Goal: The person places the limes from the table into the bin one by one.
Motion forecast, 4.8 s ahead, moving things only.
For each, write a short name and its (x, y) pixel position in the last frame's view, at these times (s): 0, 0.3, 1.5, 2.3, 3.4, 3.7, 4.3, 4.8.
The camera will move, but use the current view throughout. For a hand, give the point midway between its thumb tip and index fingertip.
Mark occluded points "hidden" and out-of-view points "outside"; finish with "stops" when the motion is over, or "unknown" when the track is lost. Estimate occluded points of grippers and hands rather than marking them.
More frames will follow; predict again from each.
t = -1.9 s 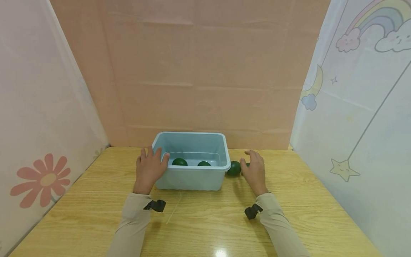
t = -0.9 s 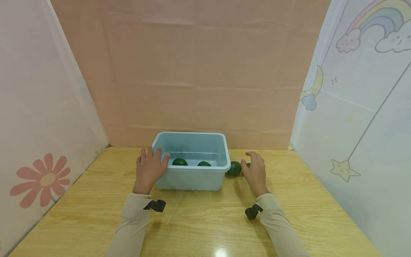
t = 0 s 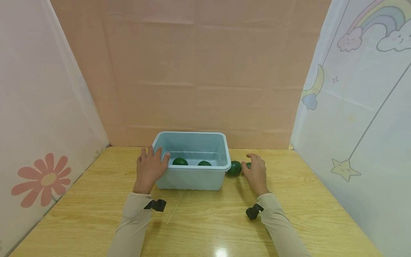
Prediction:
right hand: (249, 160) (248, 160) (249, 162) (250, 163) (251, 166) stops

